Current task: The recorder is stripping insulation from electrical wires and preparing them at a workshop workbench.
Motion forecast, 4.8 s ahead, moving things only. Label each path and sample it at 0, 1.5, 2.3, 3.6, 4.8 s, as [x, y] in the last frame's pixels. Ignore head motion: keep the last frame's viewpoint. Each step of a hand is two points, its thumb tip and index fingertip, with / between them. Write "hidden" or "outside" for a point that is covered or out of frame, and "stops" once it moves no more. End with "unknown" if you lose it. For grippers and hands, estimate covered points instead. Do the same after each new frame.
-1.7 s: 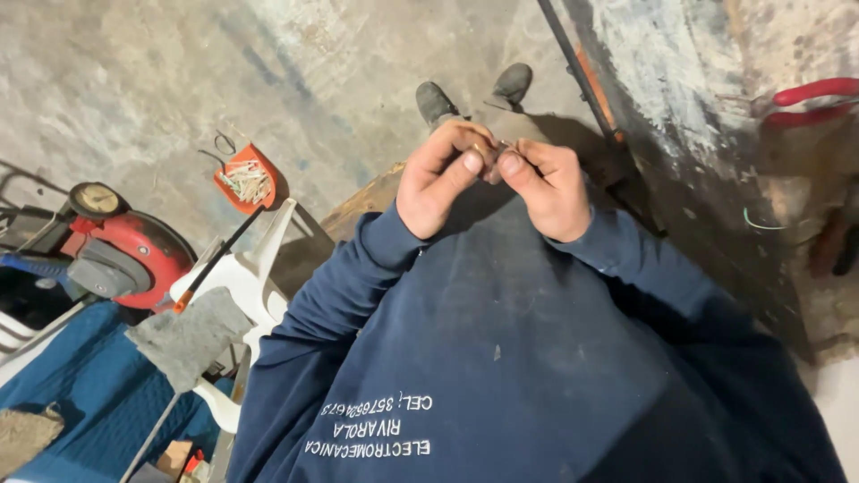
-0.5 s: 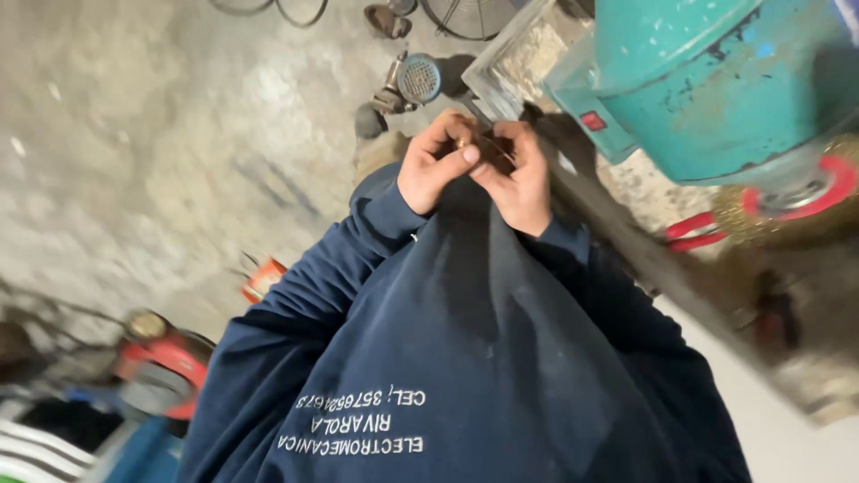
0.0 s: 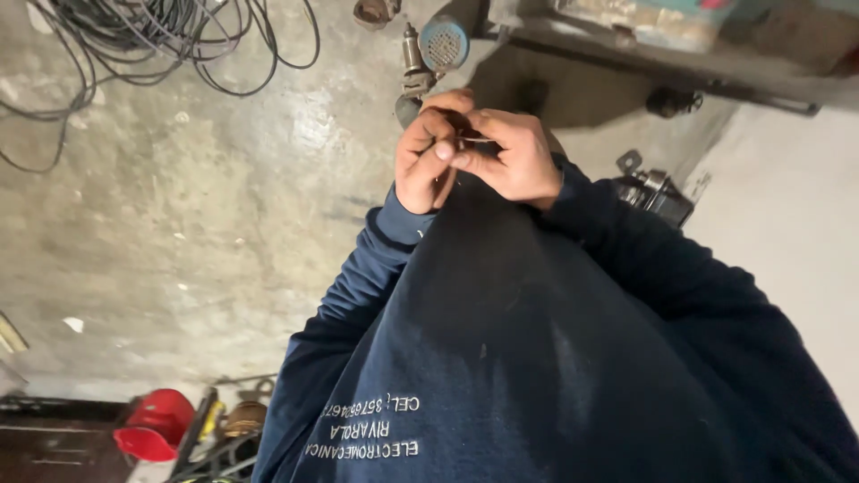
thin copper wire strands: [471, 140] [466, 157] [499, 159] [432, 167] [430, 173]
left hand: [447, 146]/[448, 151] [451, 162]/[442, 166] [481, 131]/[504, 132] [413, 143]/[399, 147] [429, 158]/[435, 153]
right hand: [451, 153]/[456, 124] [476, 163]/[482, 154] [510, 140]/[485, 181] [454, 209]/[442, 183] [385, 182]/[380, 169]

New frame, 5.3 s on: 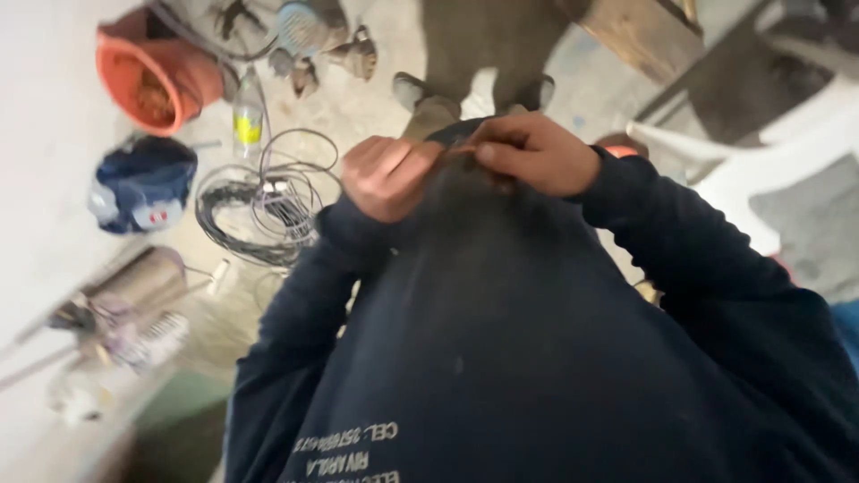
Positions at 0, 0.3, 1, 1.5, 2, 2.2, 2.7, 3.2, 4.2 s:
thin copper wire strands: [459, 150] [433, 124] [425, 99] [421, 152] [428, 155] [434, 160] [425, 146] [435, 144] [412, 156]
left hand: [434, 161]/[440, 148] [422, 130]/[431, 138] [425, 126]/[434, 99] [428, 152]/[449, 156] [438, 167]/[451, 166] [442, 176]/[442, 163] [410, 172]/[412, 162] [394, 167]/[387, 143] [396, 173]/[390, 155]
right hand: [483, 154]/[467, 158] [441, 133]/[436, 121] [435, 110]/[462, 94] [426, 146]/[401, 154] [436, 124]/[417, 139] [439, 132]/[421, 141] [439, 146]/[441, 134] [453, 130]/[469, 131] [419, 157]/[418, 136]

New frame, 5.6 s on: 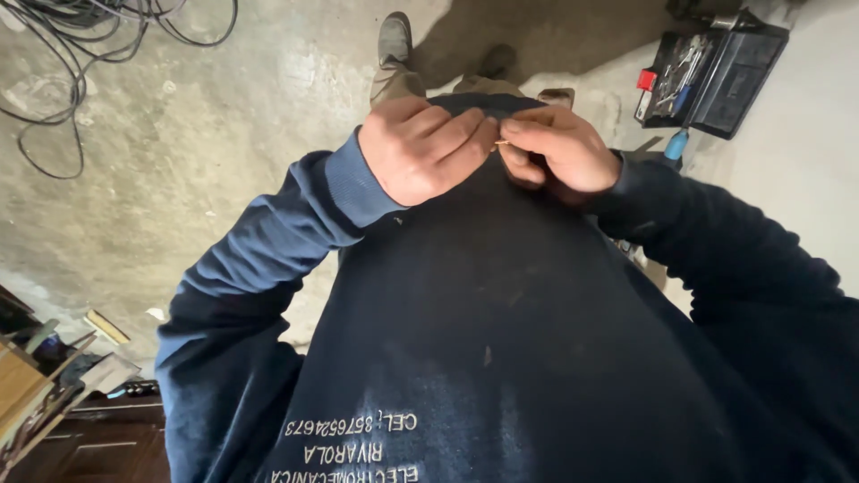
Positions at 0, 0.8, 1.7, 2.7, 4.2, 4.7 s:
thin copper wire strands: [499, 142] [415, 75] hidden hidden hidden hidden
left hand: [469, 140]/[483, 126] [402, 80]/[409, 71] outside [450, 30]/[456, 2] outside outside
right hand: [507, 134]/[510, 152] [501, 111]/[495, 115] [512, 129]/[518, 118] [589, 48]/[596, 35] outside outside

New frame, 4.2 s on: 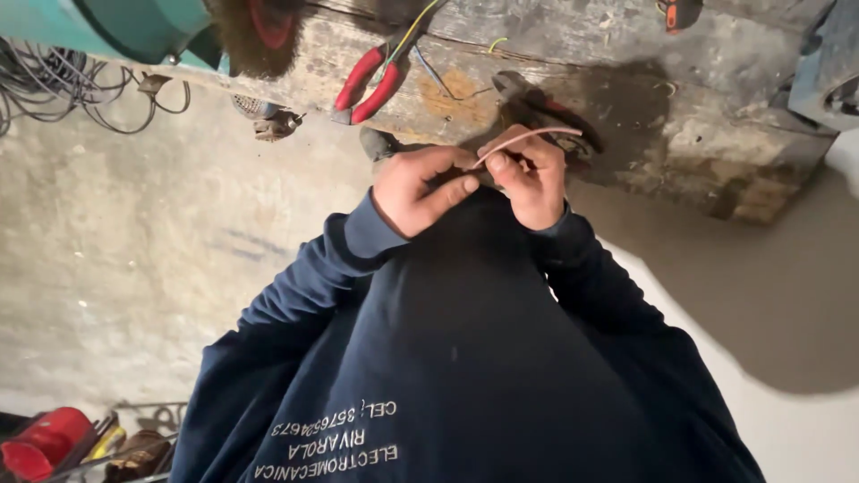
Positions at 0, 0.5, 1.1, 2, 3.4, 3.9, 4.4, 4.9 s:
thin copper wire strands: [526, 136] [514, 165] [519, 168] hidden hidden hidden [487, 88] [487, 88]
blue insulated wire: hidden hidden hidden hidden hidden [396, 142] [414, 169] [429, 164]
left hand: [472, 182]/[474, 165] [464, 178]/[468, 169] [467, 183]/[475, 171] [263, 244]/[265, 240] [396, 92]/[391, 64] [365, 152]/[365, 135] [393, 158]/[397, 149] [408, 176]/[419, 173]
right hand: [492, 155]/[485, 154] [528, 159]/[518, 161] [480, 181]/[507, 193] [509, 6]/outside [572, 10]/outside [401, 148]/[416, 138] [429, 161]/[443, 151] [434, 167]/[443, 155]

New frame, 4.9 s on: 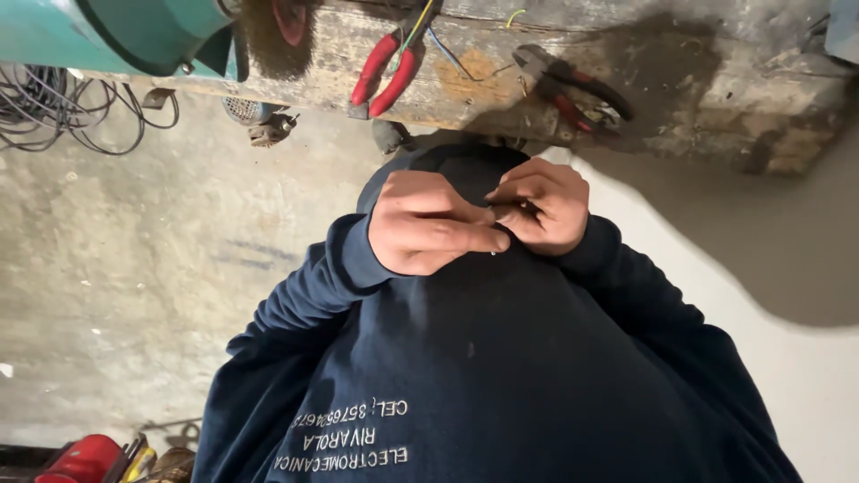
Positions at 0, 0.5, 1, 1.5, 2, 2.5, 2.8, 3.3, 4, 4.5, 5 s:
blue insulated wire: [491, 215] [477, 175] [435, 129] [459, 191] [509, 181] [512, 179] [506, 177] [513, 190] [522, 220] [521, 237] [522, 240]
red and black cutting pliers: [566, 85] [566, 85] [566, 85] [634, 104] [527, 190] [512, 200] [507, 199] [506, 199] [505, 201] [497, 202] [499, 207]
left hand: [478, 239]/[495, 242] [485, 205]/[492, 189] [403, 139]/[426, 133] [430, 199]/[432, 197] [472, 192]/[472, 194] [485, 206]/[484, 209] [484, 207]/[483, 207] [485, 210]/[479, 210] [483, 228]/[487, 224] [484, 238]/[490, 248] [486, 244]/[492, 247]
right hand: [488, 207]/[498, 195] [469, 194]/[478, 179] [518, 162]/[528, 146] [606, 130]/[626, 107] [520, 213]/[517, 173] [507, 216]/[503, 174] [506, 217]/[502, 176] [502, 218]/[497, 175] [489, 205]/[502, 174] [480, 201]/[500, 170] [483, 202]/[499, 177]

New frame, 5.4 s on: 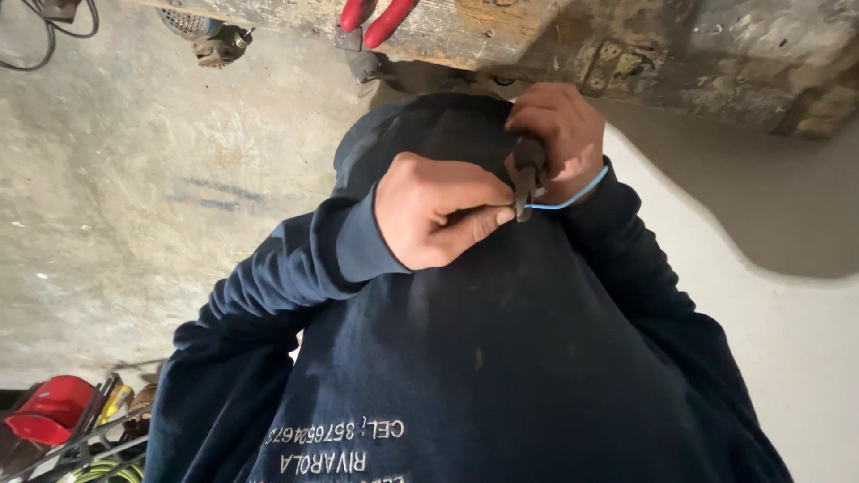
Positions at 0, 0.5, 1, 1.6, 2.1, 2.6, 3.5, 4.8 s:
blue insulated wire: [553, 207] [557, 213] [557, 224] [553, 229] [554, 191] [562, 234] [565, 240] [585, 197]
red and black cutting pliers: [526, 169] [526, 177] [527, 181] [523, 181] [553, 179] [525, 227] [570, 210] [545, 176]
left hand: [506, 217]/[507, 210] [503, 228]/[499, 223] [507, 235]/[508, 229] [507, 230]/[511, 233] [500, 225]/[489, 213] [497, 325]/[468, 291] [466, 337]/[431, 314] [510, 320]/[458, 290]
right hand: [501, 150]/[519, 123] [504, 157]/[515, 126] [499, 152]/[518, 134] [497, 155]/[515, 129] [509, 188]/[523, 158] [508, 243]/[511, 202] [528, 226]/[545, 191] [531, 197]/[525, 124]

